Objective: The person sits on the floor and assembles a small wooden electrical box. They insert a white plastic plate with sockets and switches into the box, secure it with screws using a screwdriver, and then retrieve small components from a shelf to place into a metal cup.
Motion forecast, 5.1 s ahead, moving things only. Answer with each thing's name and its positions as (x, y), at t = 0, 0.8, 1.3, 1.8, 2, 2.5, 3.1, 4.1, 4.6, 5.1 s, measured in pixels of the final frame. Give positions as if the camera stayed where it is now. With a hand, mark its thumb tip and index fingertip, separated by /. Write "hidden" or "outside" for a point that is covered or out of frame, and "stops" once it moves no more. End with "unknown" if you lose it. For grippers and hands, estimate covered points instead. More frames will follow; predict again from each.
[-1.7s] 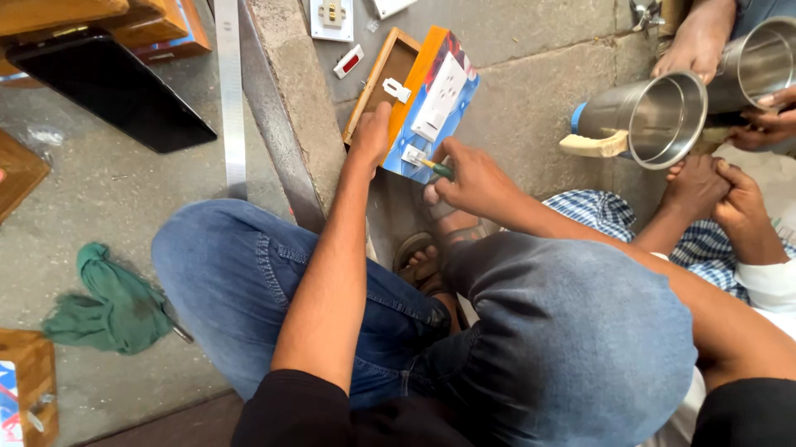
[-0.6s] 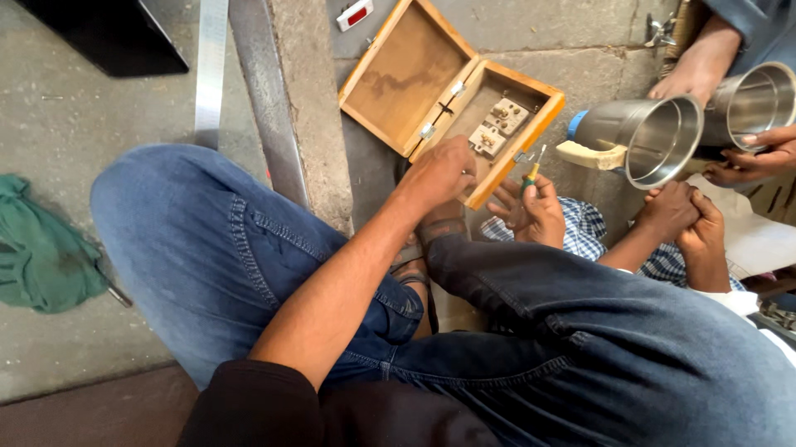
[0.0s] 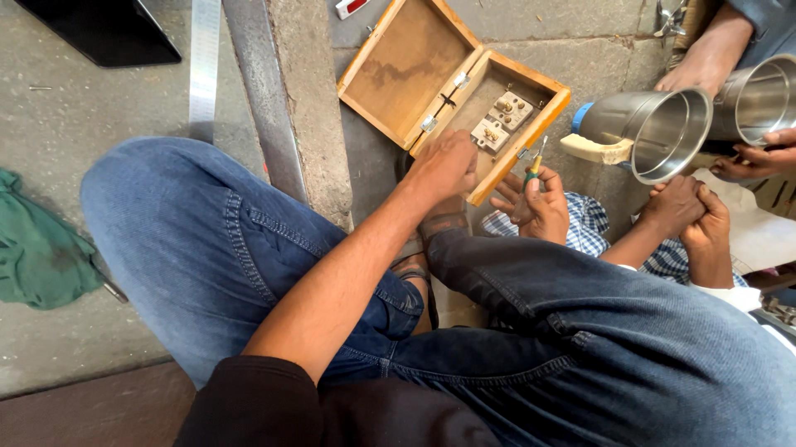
hinged wooden switch box with blue floral lid: (460, 97) (433, 106) (443, 113) (430, 104) (435, 98) (428, 106) (432, 95) (425, 107) stops
green and yellow screwdriver: (535, 168) (453, 137) (524, 107) (504, 82) (502, 77) (492, 78) (499, 68) (488, 58) (483, 64) (468, 62)
left hand: (466, 171)/(463, 171) (482, 62)/(471, 67) (465, 62)/(466, 70) (442, 43)/(444, 16) (447, 51)/(449, 8) (447, 15)/(432, 11) (459, 9)/(450, 10) (445, 9)/(439, 27) stops
right hand: (535, 178)/(529, 166) (462, 161)/(462, 138) (520, 121)/(527, 103) (502, 101)/(512, 82) (500, 96)/(509, 76) (491, 96)/(496, 79) (501, 86)/(505, 70) (494, 83)/(499, 60) (484, 84)/(488, 63) (472, 71)/(478, 73)

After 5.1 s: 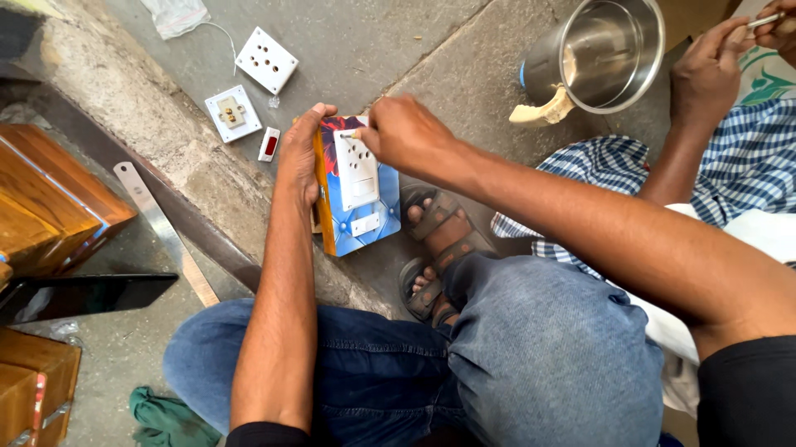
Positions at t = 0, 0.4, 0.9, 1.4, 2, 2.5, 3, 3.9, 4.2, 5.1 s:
green and yellow screwdriver: (358, 134) (358, 133) (353, 132) (357, 132) (369, 138) (366, 138) (361, 138) (344, 143) (342, 147) (397, 144)
left hand: (320, 108)/(334, 111) (316, 104)/(333, 105) (311, 107)/(329, 104) (317, 110)/(335, 106) (315, 115)/(338, 107) (314, 112)/(337, 105) (313, 113)/(337, 105) (302, 120)/(330, 121) (297, 122)/(327, 122) (311, 124)/(346, 108)
right hand: (363, 141)/(376, 133) (374, 144)/(369, 127) (371, 153)/(359, 137) (360, 138)/(363, 135) (376, 152)/(374, 128) (371, 152)/(370, 132) (369, 151)/(369, 138) (362, 154)/(355, 138) (357, 151)/(356, 141) (405, 156)/(402, 139)

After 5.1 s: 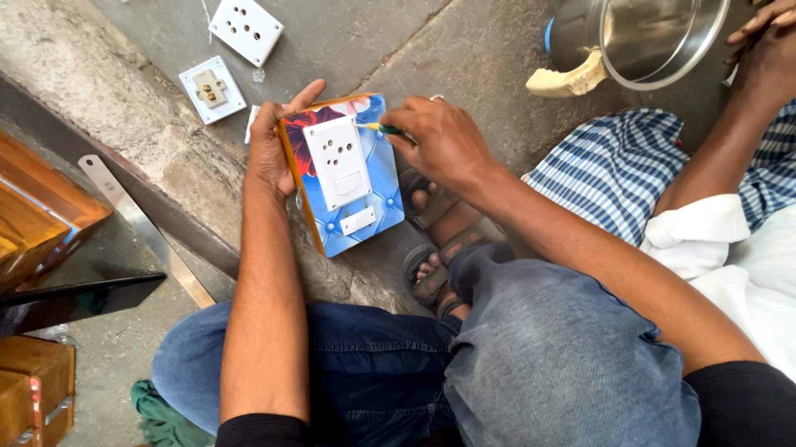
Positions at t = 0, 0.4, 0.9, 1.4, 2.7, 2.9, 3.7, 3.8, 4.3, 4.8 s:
green and yellow screwdriver: (381, 127) (379, 120) (367, 119) (363, 121) (362, 121) (363, 120) (356, 123) (352, 122) (354, 121) (372, 103)
left hand: (285, 104)/(326, 83) (282, 104)/(327, 87) (287, 106)/(327, 90) (278, 107)/(321, 93) (275, 107)/(325, 97) (273, 106)/(325, 98) (266, 108)/(318, 99) (263, 110)/(318, 95) (264, 110)/(316, 92) (289, 93)/(330, 72)
right hand: (389, 140)/(386, 121) (391, 135)/(381, 120) (390, 132)/(369, 121) (367, 126)/(383, 117) (371, 132)/(377, 109) (363, 125)/(386, 116) (381, 131)/(363, 114) (377, 132)/(365, 113) (373, 131)/(363, 116) (379, 103)/(392, 97)

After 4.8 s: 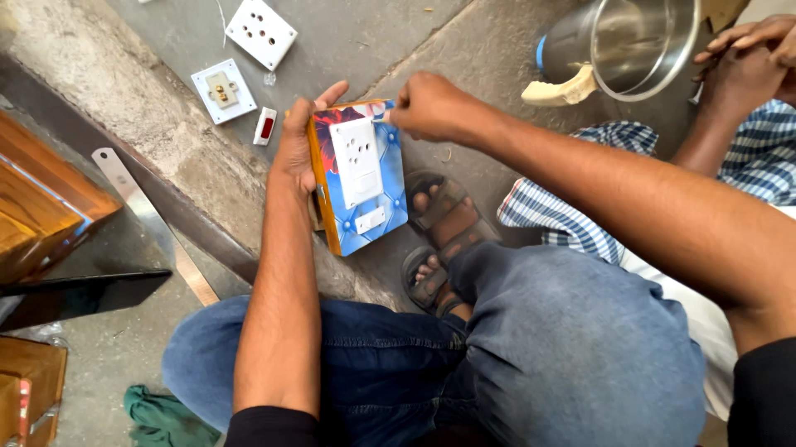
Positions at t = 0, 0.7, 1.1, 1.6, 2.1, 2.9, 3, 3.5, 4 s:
hinged wooden switch box with blue floral lid: (357, 175) (361, 174) (351, 171) (358, 168) (348, 170) (341, 186) (340, 186) (339, 182) (352, 187)
green and yellow screwdriver: (387, 118) (384, 116) (379, 113) (415, 133) (401, 132) (376, 134) (376, 134) (374, 128) (396, 140)
left hand: (314, 96)/(350, 83) (313, 106)/(344, 87) (303, 102)/(331, 84) (337, 92)/(372, 91) (323, 99)/(367, 98) (309, 114)/(346, 100) (313, 113)/(344, 101) (311, 114)/(346, 100) (335, 116)/(370, 109)
right hand: (394, 119)/(406, 115) (386, 122)/(392, 106) (398, 123)/(393, 106) (426, 139)/(431, 128) (422, 153)/(422, 132) (398, 146)/(383, 130) (398, 143)/(385, 126) (393, 141)/(392, 131) (408, 139)/(411, 134)

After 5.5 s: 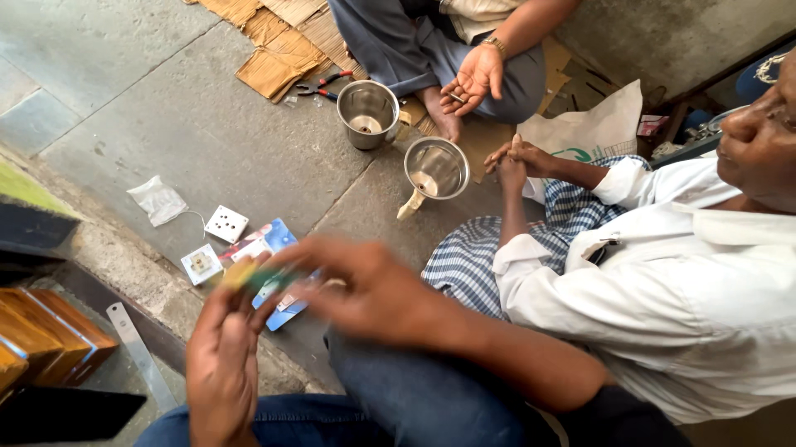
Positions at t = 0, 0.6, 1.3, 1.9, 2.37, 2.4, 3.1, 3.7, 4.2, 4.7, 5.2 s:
green and yellow screwdriver: (252, 276) outside outside outside outside outside outside hidden hidden hidden hidden
left hand: (229, 314)/(243, 267) outside outside outside outside outside unknown
right hand: (296, 301)/(277, 267) outside/(185, 408) (203, 427)/(188, 386) (195, 319)/(181, 309) (74, 289)/(94, 278) (66, 299)/(86, 289) unknown

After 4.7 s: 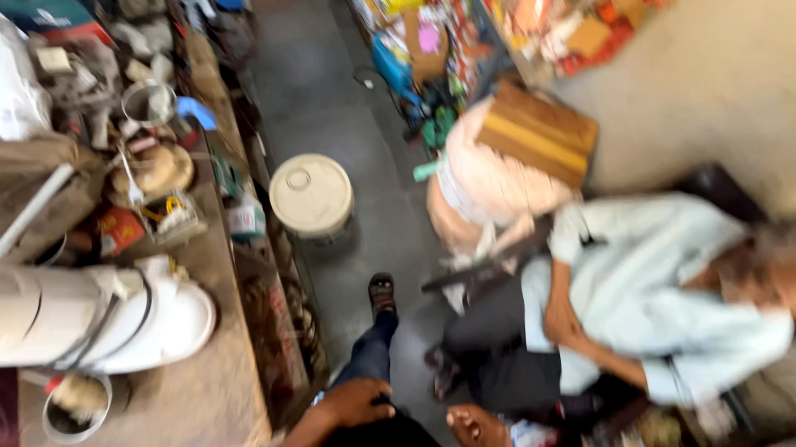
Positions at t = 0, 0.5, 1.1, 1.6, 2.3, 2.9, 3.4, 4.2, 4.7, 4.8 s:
left hand: (387, 414)/(388, 394) (337, 197)/(330, 197) (303, 102)/(297, 107) outside outside outside outside outside outside outside
right hand: (446, 413)/(449, 409) (391, 232)/(394, 234) (346, 51)/(344, 54) outside outside outside outside outside outside outside

